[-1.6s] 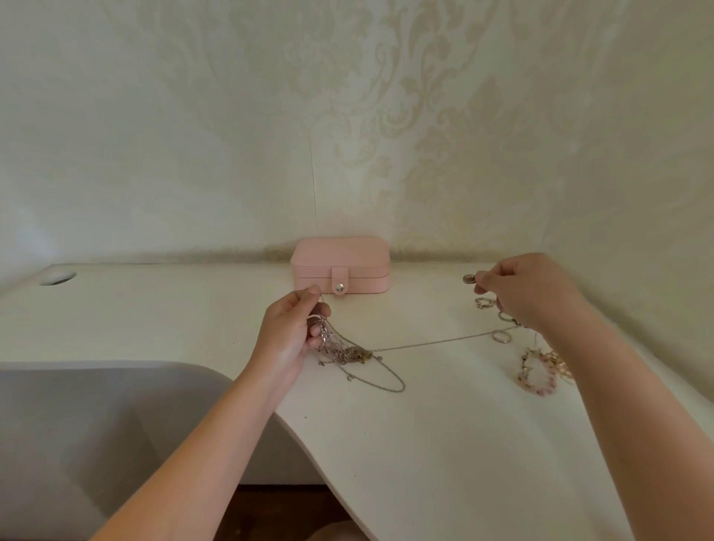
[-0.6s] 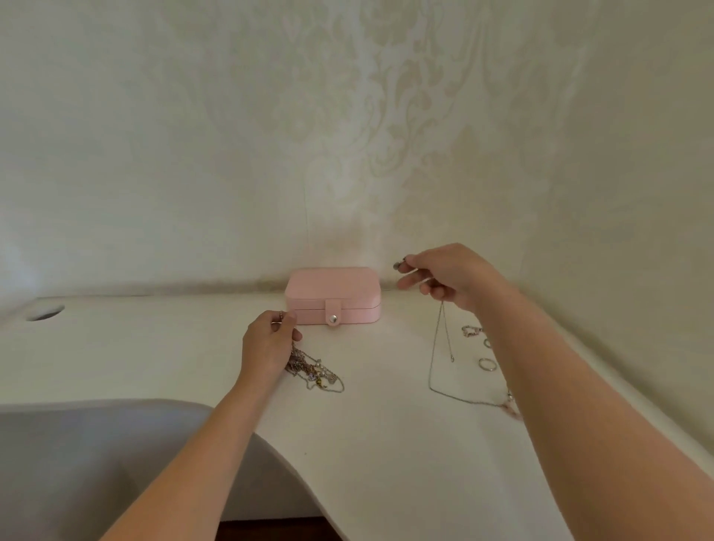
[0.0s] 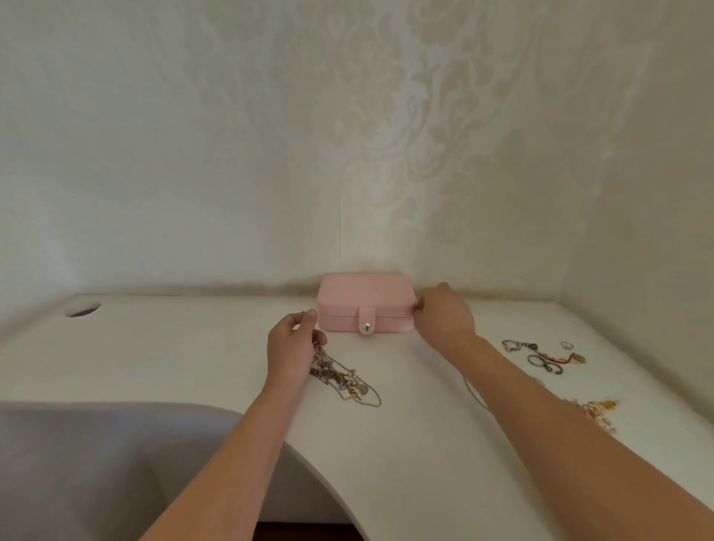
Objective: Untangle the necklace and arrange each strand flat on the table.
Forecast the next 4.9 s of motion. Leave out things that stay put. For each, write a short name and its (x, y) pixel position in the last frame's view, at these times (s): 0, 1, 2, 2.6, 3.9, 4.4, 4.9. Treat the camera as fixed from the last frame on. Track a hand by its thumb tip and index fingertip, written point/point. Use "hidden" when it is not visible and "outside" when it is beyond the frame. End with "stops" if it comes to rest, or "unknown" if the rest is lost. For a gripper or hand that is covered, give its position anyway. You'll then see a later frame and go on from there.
tangled bunch of necklaces: (340, 378) (352, 390) (419, 431) (406, 422) (408, 437) (393, 436) (393, 435)
chain necklace with heart charm: (472, 390) (468, 360) stops
long silver chain necklace: hidden (467, 493) outside outside (506, 481) (497, 482) (496, 479)
left hand: (313, 312)/(317, 325) (365, 351)/(363, 324) (430, 492)/(424, 414) (420, 465)/(414, 411) (402, 385)/(407, 403) (405, 388)/(412, 401) (421, 407)/(424, 415)
right hand: (418, 311)/(420, 317) outside/(483, 537) (477, 442)/(471, 433) (423, 427)/(429, 426) (432, 382)/(431, 366) (432, 381)/(444, 378) (432, 378)/(445, 380)

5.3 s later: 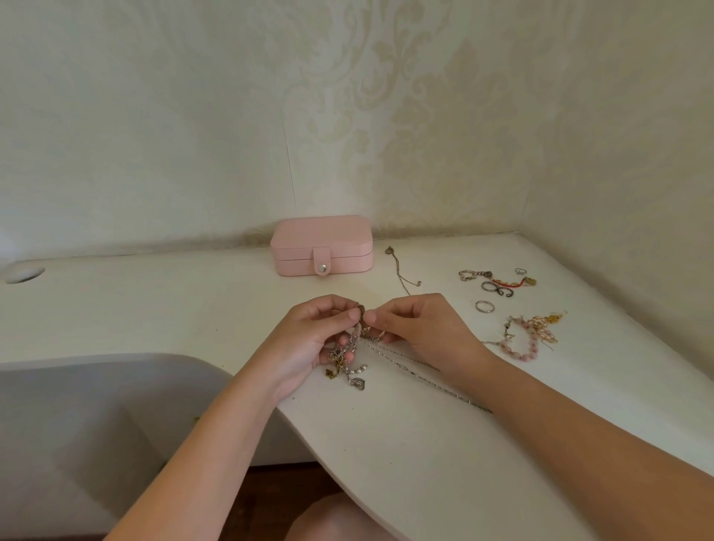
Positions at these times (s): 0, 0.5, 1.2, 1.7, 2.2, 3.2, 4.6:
tangled bunch of necklaces: (346, 359) (347, 358) (344, 343) (373, 327) (345, 335) (364, 326) (366, 322)
left hand: (362, 315)/(364, 317) (359, 308)/(361, 311) (332, 295)/(337, 304) (325, 297)/(334, 305) (308, 294)/(310, 304) (320, 291)/(310, 277) (367, 325)/(373, 314)
right hand: (359, 313)/(361, 328) (363, 316)/(359, 320) (383, 301)/(385, 295) (402, 289)/(408, 283) (393, 292)/(397, 279) (467, 269)/(460, 259) (367, 332)/(371, 309)

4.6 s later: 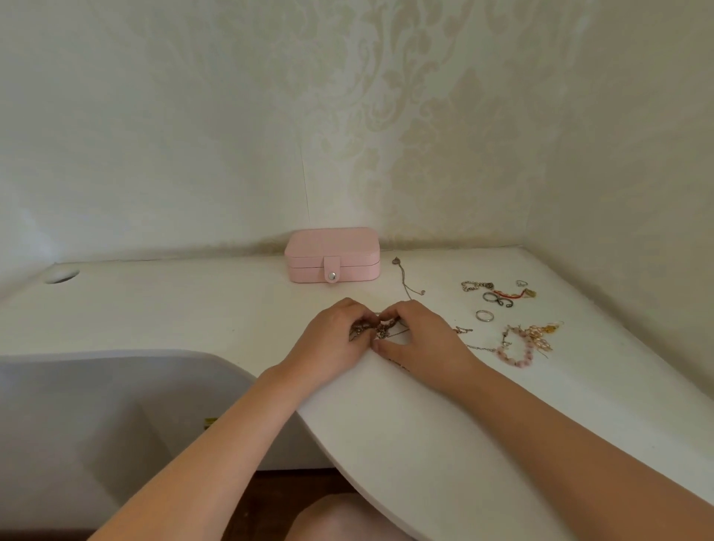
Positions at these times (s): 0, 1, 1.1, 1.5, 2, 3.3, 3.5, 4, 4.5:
tangled bunch of necklaces: (371, 328) (339, 314) (339, 314) (337, 313) (347, 317) (343, 320) (343, 320) (331, 323) (329, 324)
long silver chain necklace: (397, 364) (397, 364) (397, 364) (372, 331) (372, 330) (392, 342) (372, 332) (363, 334) (357, 331)
left hand: (372, 330)/(379, 320) (331, 288)/(336, 300) (332, 287)/(338, 302) (328, 278)/(335, 299) (319, 286)/(332, 295) (340, 294)/(344, 297) (333, 289)/(343, 294) (326, 284)/(331, 297) (318, 282)/(334, 265)
right hand: (372, 337)/(377, 315) (366, 331)/(369, 289) (353, 316)/(354, 289) (341, 305)/(342, 303) (346, 308)/(348, 298) (359, 285)/(360, 283) (367, 282)/(365, 282) (371, 285)/(369, 282) (364, 286)/(362, 280)

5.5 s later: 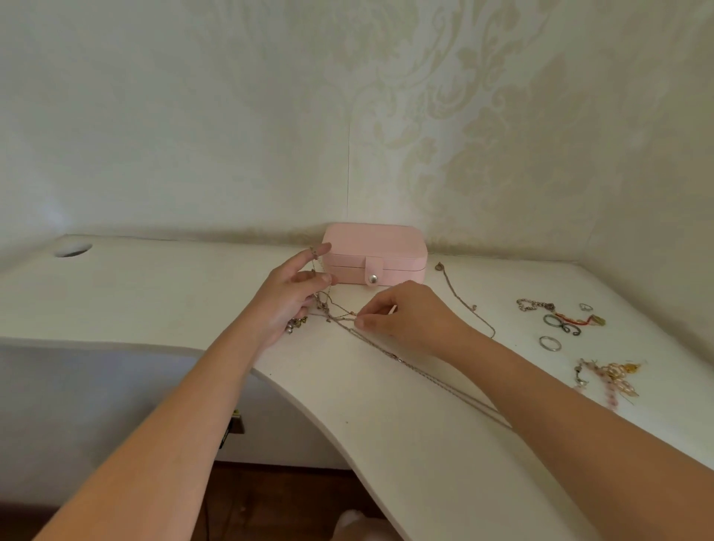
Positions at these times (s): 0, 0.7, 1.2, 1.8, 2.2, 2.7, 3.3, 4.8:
tangled bunch of necklaces: (312, 311) (324, 306) (331, 309) (383, 343) (404, 371) (415, 364) (411, 365) (448, 364)
long silver chain necklace: (433, 378) (371, 327) (403, 368) (456, 385) (487, 405) (521, 402) (515, 396) (511, 390)
left hand: (329, 277)/(331, 245) (319, 273)/(320, 251) (321, 268)/(311, 243) (393, 326)/(397, 320) (447, 344)/(447, 345) (424, 321)/(422, 337) (429, 324)/(425, 330) (435, 249)/(457, 258)
right hand: (354, 318)/(355, 320) (359, 293)/(355, 302) (373, 283)/(369, 299) (421, 322)/(425, 339) (432, 317)/(437, 330) (441, 337)/(440, 340) (454, 316)/(449, 321) (470, 291)/(455, 302)

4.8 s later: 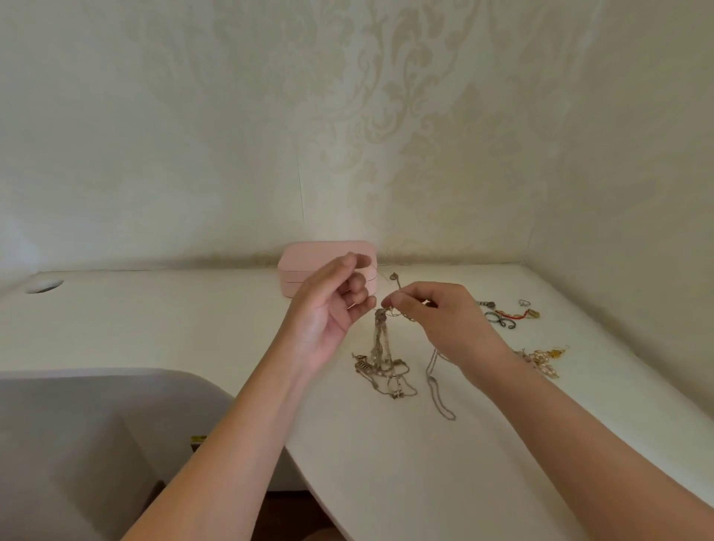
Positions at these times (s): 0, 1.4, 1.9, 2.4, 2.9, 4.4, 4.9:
tangled bunch of necklaces: (380, 360) (370, 369) (369, 371) (365, 363) (363, 362) (367, 364) (358, 363)
left hand: (355, 257)/(372, 264) (398, 343)/(396, 279) (395, 347)/(400, 282) (383, 330)/(388, 268) (397, 331)/(392, 273) (397, 351)/(414, 309) (397, 334)/(399, 326)
right hand: (396, 293)/(384, 304) (391, 347)/(401, 338) (398, 341)/(411, 332) (401, 326)/(398, 313) (399, 320)/(411, 316) (406, 312)/(450, 303) (407, 311)/(444, 303)

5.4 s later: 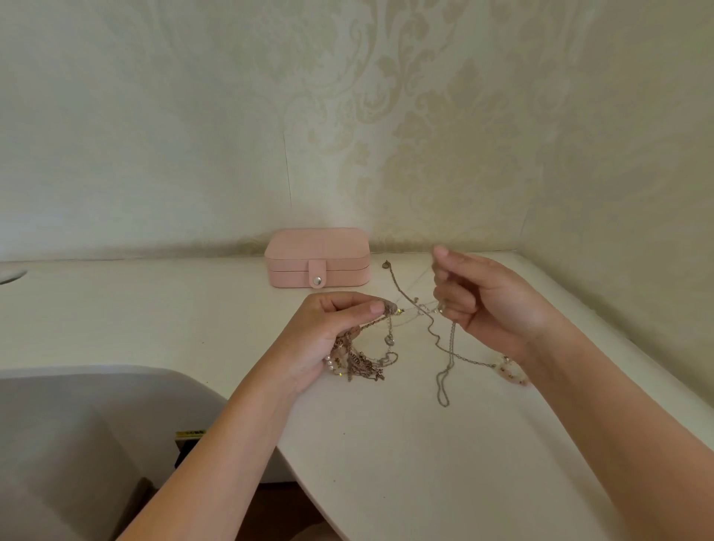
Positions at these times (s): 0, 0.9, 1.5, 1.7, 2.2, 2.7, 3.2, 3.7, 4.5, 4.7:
long silver chain necklace: (448, 363) (456, 352) (462, 355) (462, 362) (467, 365) (494, 357) (470, 366) (453, 357) (421, 335) (428, 351)
fine necklace with round pendant: (417, 290) (417, 281) (427, 288) (433, 319) (426, 359) (399, 304) (275, 330) (262, 331) stops
left hand: (382, 310)/(393, 311) (345, 277)/(347, 302) (364, 301)/(360, 293) (416, 310)/(403, 265) (386, 285)/(375, 313) (319, 269)/(328, 277) (240, 285)/(255, 297) (221, 281)/(220, 269) (429, 372)/(447, 379) (424, 373)/(441, 368)
right hand: (432, 255)/(444, 280) (454, 243)/(429, 238) (436, 258)/(409, 241) (427, 271)/(390, 254) (437, 275)/(395, 255) (454, 277)/(441, 271) (417, 338)/(408, 331) (416, 306)/(401, 299) (395, 304)/(381, 297) (392, 307)/(372, 300)

